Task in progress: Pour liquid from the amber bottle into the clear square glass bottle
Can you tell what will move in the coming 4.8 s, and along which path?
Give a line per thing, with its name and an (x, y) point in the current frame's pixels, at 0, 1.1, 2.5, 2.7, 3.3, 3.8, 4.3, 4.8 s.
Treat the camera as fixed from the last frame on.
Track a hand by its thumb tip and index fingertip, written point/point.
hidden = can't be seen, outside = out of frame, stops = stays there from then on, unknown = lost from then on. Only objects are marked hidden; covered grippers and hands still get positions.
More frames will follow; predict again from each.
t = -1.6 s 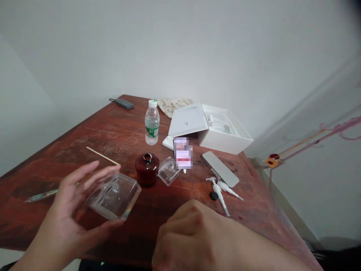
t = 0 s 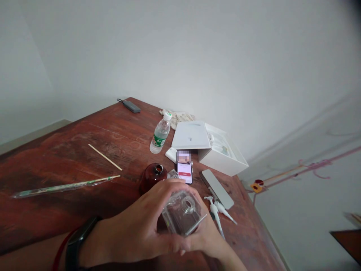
clear square glass bottle: (184, 214) (197, 187) (187, 194) (186, 194) (185, 192) (186, 194) (188, 194) (186, 187)
round amber bottle: (153, 178) (154, 180) (157, 192) (157, 192) (158, 192) (158, 192) (158, 191) (156, 187)
left hand: (190, 259)/(195, 193) (161, 205)/(166, 173) (166, 215)/(166, 173) (165, 215)/(165, 175) (165, 217)/(163, 176) (165, 216)/(164, 177) (165, 215)/(164, 178) (165, 210)/(162, 173)
right hand: (181, 265)/(178, 191) (204, 208)/(189, 168) (181, 221)/(187, 174) (180, 220)/(186, 173) (178, 213)/(187, 172) (180, 210)/(188, 174) (182, 210)/(190, 182) (182, 202)/(187, 176)

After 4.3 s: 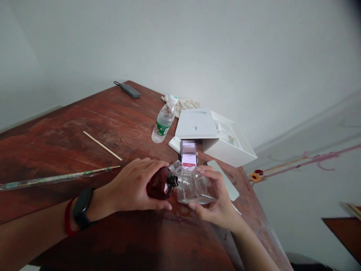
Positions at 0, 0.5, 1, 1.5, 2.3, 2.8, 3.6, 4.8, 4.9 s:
right hand: (189, 204)/(199, 175) (189, 196)/(196, 169) (191, 196)/(196, 168) (193, 195)/(195, 168) (192, 197)/(195, 168) (193, 200)/(195, 169) (193, 204)/(195, 170) stops

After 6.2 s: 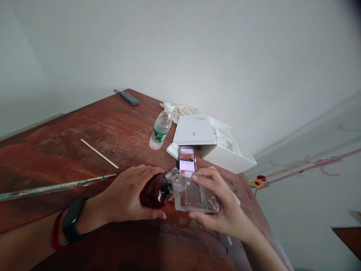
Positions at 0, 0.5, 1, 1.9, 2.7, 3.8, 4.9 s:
right hand: (189, 213)/(190, 179) (189, 213)/(202, 178) (188, 219)/(203, 180) (189, 219)/(202, 179) (192, 222)/(203, 178) (192, 219)/(215, 189) (193, 221)/(216, 188)

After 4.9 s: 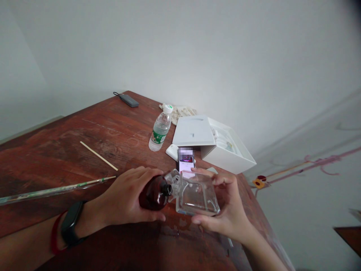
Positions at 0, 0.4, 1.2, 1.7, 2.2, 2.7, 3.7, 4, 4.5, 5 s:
right hand: (192, 222)/(215, 189) (193, 222)/(214, 189) (193, 224)/(214, 188) (193, 224)/(213, 189) (193, 225)/(213, 189) (194, 226)/(214, 189) (194, 228)/(214, 191) stops

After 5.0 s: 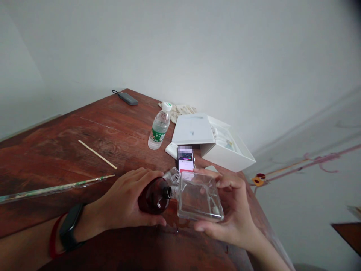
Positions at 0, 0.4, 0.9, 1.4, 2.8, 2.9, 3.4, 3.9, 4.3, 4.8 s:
left hand: (165, 226)/(163, 179) (165, 226)/(164, 179) (166, 228)/(164, 180) (165, 229)/(163, 181) (165, 234)/(164, 183) stops
right hand: (195, 228)/(216, 190) (196, 229)/(217, 191) (196, 231)/(218, 191) (196, 232)/(218, 193) (194, 240)/(220, 196) stops

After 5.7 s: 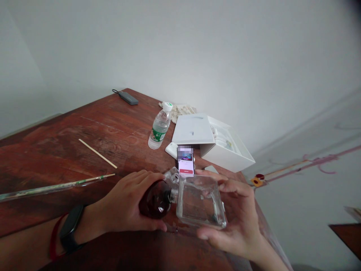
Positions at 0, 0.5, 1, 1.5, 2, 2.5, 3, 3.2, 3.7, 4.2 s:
clear square glass bottle: (200, 201) (200, 200) (199, 201) (200, 200) (200, 199) (199, 198) (198, 198) (199, 197) (197, 195) (196, 194)
right hand: (194, 237)/(217, 191) (196, 234)/(219, 191) (194, 236)/(218, 190) (193, 233)/(217, 190) (193, 232)/(217, 190) (194, 230)/(216, 187) (195, 228)/(216, 187) (193, 223)/(215, 196) (191, 219)/(213, 191) (190, 218)/(211, 190)

